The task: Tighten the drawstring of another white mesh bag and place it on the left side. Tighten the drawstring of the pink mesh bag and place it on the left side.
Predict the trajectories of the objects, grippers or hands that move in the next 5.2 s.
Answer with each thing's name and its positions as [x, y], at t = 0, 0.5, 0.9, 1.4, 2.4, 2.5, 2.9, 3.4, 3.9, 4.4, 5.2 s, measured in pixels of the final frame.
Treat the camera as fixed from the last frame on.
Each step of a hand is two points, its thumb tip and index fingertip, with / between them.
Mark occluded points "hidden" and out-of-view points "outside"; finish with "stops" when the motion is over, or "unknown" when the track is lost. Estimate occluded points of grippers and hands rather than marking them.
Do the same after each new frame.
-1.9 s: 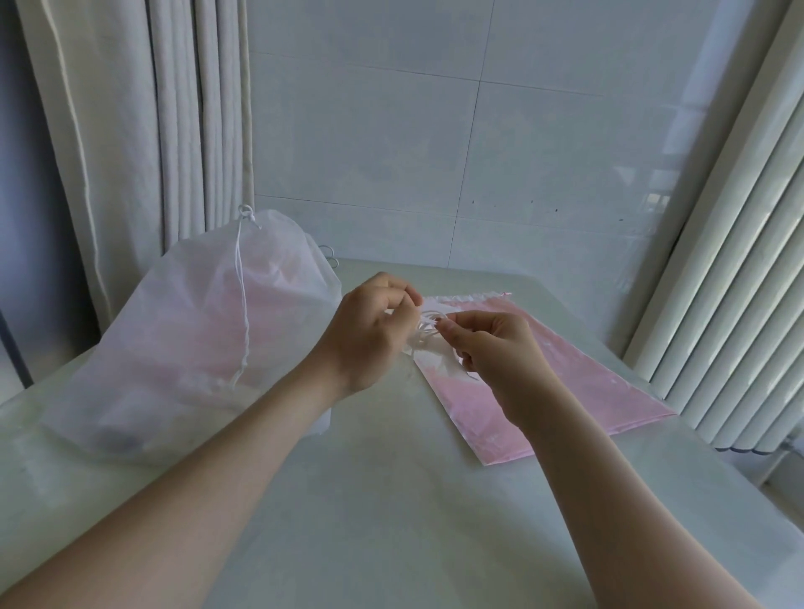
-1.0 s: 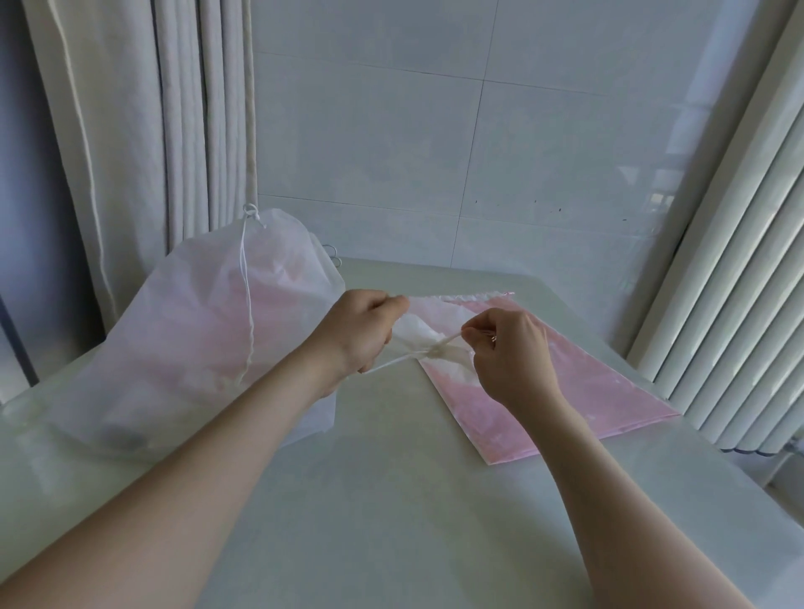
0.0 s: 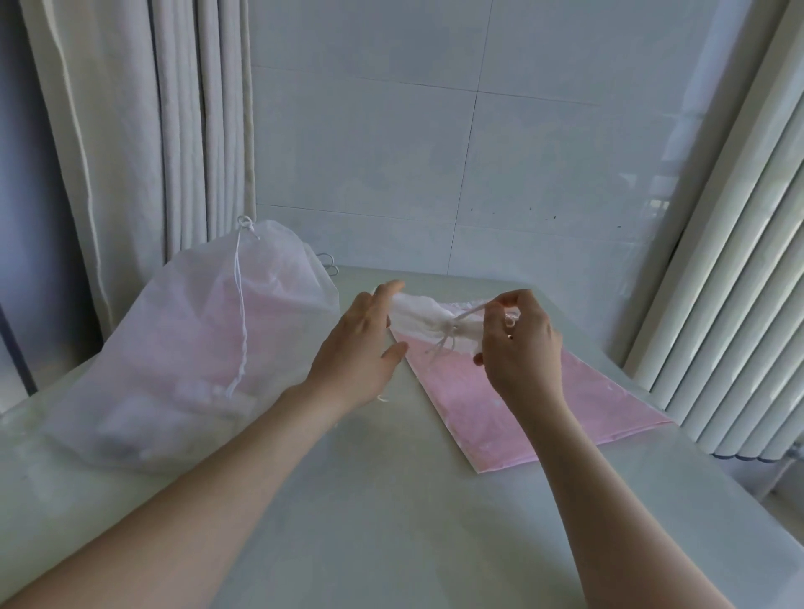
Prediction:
white mesh drawstring bag: [442, 323] [500, 275] [473, 271] [257, 341] [255, 358] [254, 357] [234, 336] stops
pink mesh drawstring bag: [563, 394] [563, 394] [563, 394] [563, 394] [563, 394] [563, 394] [466, 329] [508, 342] [473, 267] [431, 273] [411, 292]
left hand: [405, 343]/[405, 287] [436, 217]/[434, 231] [383, 102]/[390, 128] [225, 136]/[229, 161] [296, 290]/[270, 264] [297, 290]/[273, 263] [303, 295]/[292, 246] [359, 328]/[363, 322] [369, 297]/[351, 232] [368, 288]/[362, 254] [364, 335]/[353, 340]
right hand: [501, 301]/[493, 306] [557, 264]/[612, 216] [566, 217]/[546, 233] [381, 285]/[387, 304] [306, 324]/[317, 293] [307, 322]/[317, 292] [384, 332]/[376, 314] [442, 327]/[439, 315] [470, 319]/[450, 295] [469, 329]/[483, 316] [468, 315]/[479, 348]

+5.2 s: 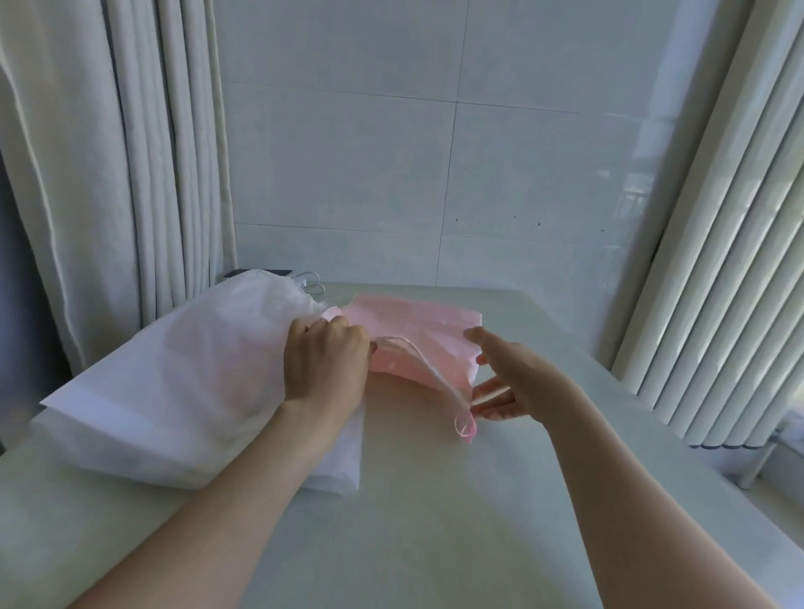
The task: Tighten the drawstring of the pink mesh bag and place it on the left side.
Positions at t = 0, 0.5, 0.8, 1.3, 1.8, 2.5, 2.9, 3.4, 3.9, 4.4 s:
left hand: [357, 366]/[346, 374] [361, 365]/[345, 336] [339, 380]/[323, 348] [329, 351]/[326, 328] [283, 327]/[303, 326] [302, 342]/[320, 336] [294, 342]/[291, 361] [297, 302]/[318, 330] [341, 331]/[337, 338] [350, 356]/[339, 387]
right hand: [464, 339]/[477, 371] [502, 368]/[494, 348] [504, 381]/[496, 363] [510, 347]/[494, 342] [555, 343]/[533, 361] [545, 313]/[518, 344] [588, 345]/[558, 370] [523, 352]/[529, 380] [538, 371]/[552, 380] [496, 366]/[511, 405]

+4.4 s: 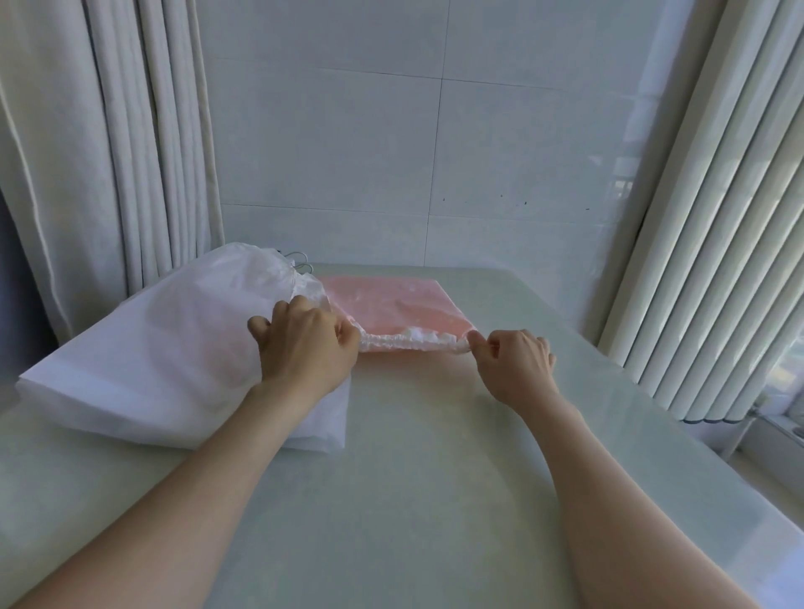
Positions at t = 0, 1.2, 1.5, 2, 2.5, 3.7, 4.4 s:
pink mesh drawstring bag: [396, 313] [401, 315] [401, 315] [402, 317] [417, 318] [409, 325] [412, 327]
left hand: [335, 322]/[324, 352] [395, 344]/[376, 363] [386, 330]/[375, 365] [370, 307]/[367, 324] [375, 313]/[403, 280] [424, 358]/[427, 293] [402, 354]/[419, 344]
right hand: [478, 333]/[492, 369] [464, 362]/[469, 360] [457, 331]/[460, 358] [454, 324]/[474, 361] [459, 319]/[457, 307] [420, 339]/[401, 335] [472, 338]/[462, 332]

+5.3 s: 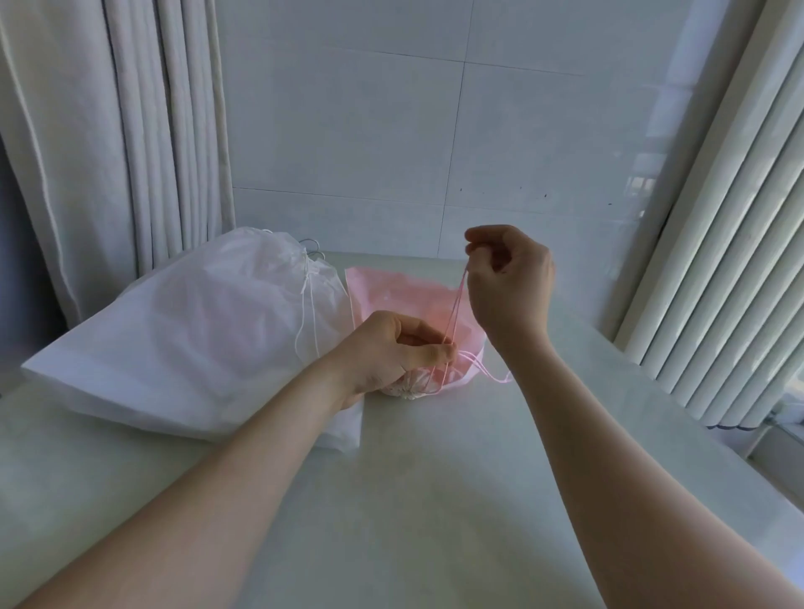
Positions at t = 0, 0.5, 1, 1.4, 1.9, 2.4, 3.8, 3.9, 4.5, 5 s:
pink mesh drawstring bag: [421, 316] [403, 311] [407, 314] [399, 311] [407, 314] [407, 311] [424, 314] [424, 314] [417, 320] [420, 320]
left hand: [450, 350]/[450, 348] [438, 334]/[439, 343] [421, 323]/[428, 334] [406, 323]/[409, 343] [395, 338]/[392, 317] [383, 282]/[384, 314] [394, 284]/[398, 309] [394, 285]/[387, 306] [411, 292]/[409, 323] [412, 309]/[414, 327]
right hand: [491, 257]/[467, 240] [441, 290]/[422, 289] [418, 319]/[426, 287] [401, 331]/[412, 317] [439, 324]/[427, 337] [438, 305]/[426, 315] [425, 323]/[442, 342] [418, 329]/[439, 348] [413, 307]/[404, 312] [434, 306]/[429, 329]

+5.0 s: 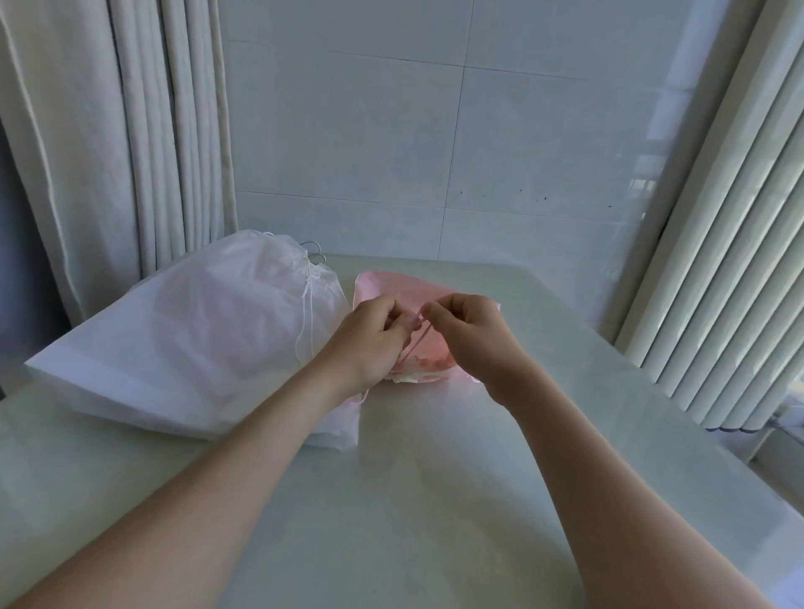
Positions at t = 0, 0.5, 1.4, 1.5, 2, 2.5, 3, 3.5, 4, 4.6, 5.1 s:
pink mesh drawstring bag: [418, 321] [420, 322] [405, 317] [407, 318] [411, 312] [420, 315] [420, 320] [420, 316] [419, 318] [423, 294] [503, 247]
left hand: [411, 311]/[413, 329] [410, 343]/[415, 360] [406, 332]/[408, 354] [407, 331]/[410, 352] [402, 356]/[401, 355] [396, 326]/[411, 320] [377, 264]/[399, 288] [367, 271]/[340, 296] [355, 329]/[366, 328] [365, 328]/[374, 262] [444, 252]/[426, 248]
right hand: [432, 308]/[427, 330] [461, 307]/[450, 300] [413, 331]/[411, 319] [401, 352]/[408, 329] [410, 335]/[402, 336] [413, 334]/[412, 340] [432, 312]/[437, 325] [443, 330]/[445, 331] [460, 321]/[462, 325] [497, 258]/[503, 266] [615, 218]/[640, 155]

